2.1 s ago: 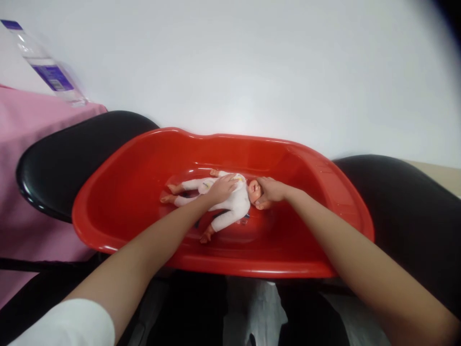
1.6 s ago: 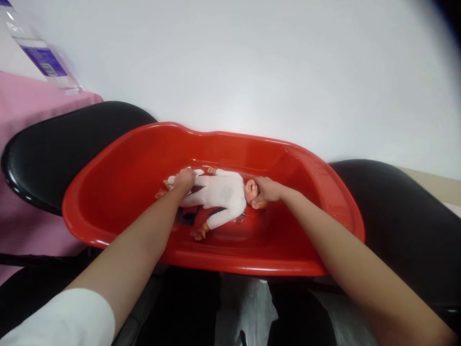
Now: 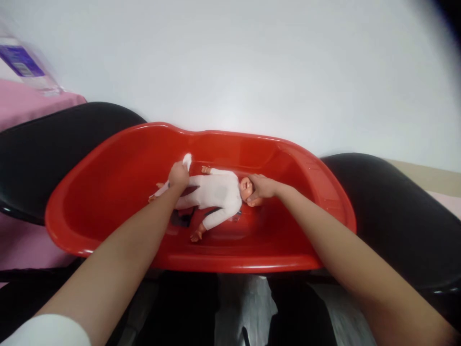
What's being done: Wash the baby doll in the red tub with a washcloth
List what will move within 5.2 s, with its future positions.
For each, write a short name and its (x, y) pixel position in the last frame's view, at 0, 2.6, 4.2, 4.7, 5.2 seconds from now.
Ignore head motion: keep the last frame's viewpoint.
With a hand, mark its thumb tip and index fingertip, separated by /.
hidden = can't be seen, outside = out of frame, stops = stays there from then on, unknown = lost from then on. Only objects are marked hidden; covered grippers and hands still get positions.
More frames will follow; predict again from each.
white washcloth with yellow print: (181, 168) (225, 181) (214, 184) (212, 186) (210, 187)
left hand: (186, 162)/(186, 166) (235, 182)/(232, 180) (225, 199)/(231, 190) unknown

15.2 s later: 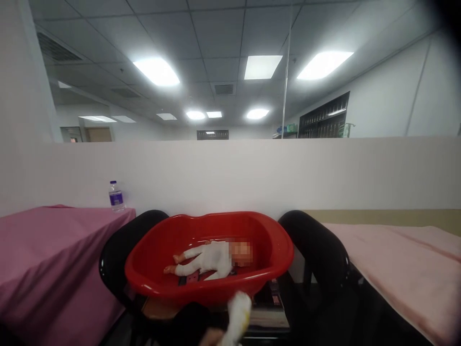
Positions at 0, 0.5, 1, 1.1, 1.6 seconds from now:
white washcloth with yellow print: (237, 319) outside outside outside outside
right hand: (214, 313)/(211, 275) (203, 253)/(193, 241) outside outside outside

